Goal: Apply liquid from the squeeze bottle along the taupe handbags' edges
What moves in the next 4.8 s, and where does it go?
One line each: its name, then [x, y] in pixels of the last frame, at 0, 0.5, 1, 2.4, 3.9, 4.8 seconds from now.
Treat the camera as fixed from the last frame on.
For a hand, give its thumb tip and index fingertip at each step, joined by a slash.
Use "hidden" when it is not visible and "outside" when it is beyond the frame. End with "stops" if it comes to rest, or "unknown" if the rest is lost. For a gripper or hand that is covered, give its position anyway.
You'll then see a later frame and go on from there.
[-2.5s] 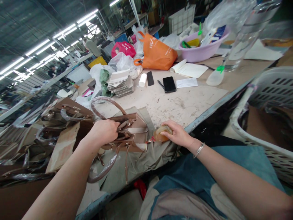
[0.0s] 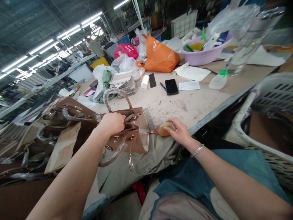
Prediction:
amber squeeze bottle with red nozzle: [165, 129] [165, 128] [167, 116] [164, 121] [167, 120] [165, 108]
left hand: [121, 122]/[122, 122] [122, 120]/[123, 120] [123, 119]/[124, 119] [124, 117]/[124, 118] [125, 122]/[126, 121] [123, 118]/[124, 119]
right hand: [165, 127]/[166, 122] [166, 127]/[166, 122] [167, 116]/[169, 110] [164, 119]/[164, 114] [166, 118]/[167, 113] [167, 106]/[170, 102]

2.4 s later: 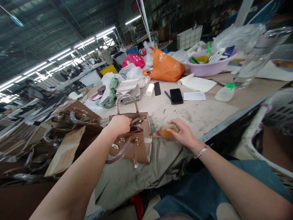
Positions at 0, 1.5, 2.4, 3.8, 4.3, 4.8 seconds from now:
taupe handbag: [131, 138] [135, 144] [131, 140] stops
amber squeeze bottle with red nozzle: [167, 131] [170, 131] [169, 118] [170, 117] [169, 120] [169, 116]
right hand: [167, 129]/[168, 124] [170, 128]/[171, 123] [172, 117]/[174, 112] [172, 115]/[174, 111] [171, 117]/[172, 113] [172, 114]/[174, 109]

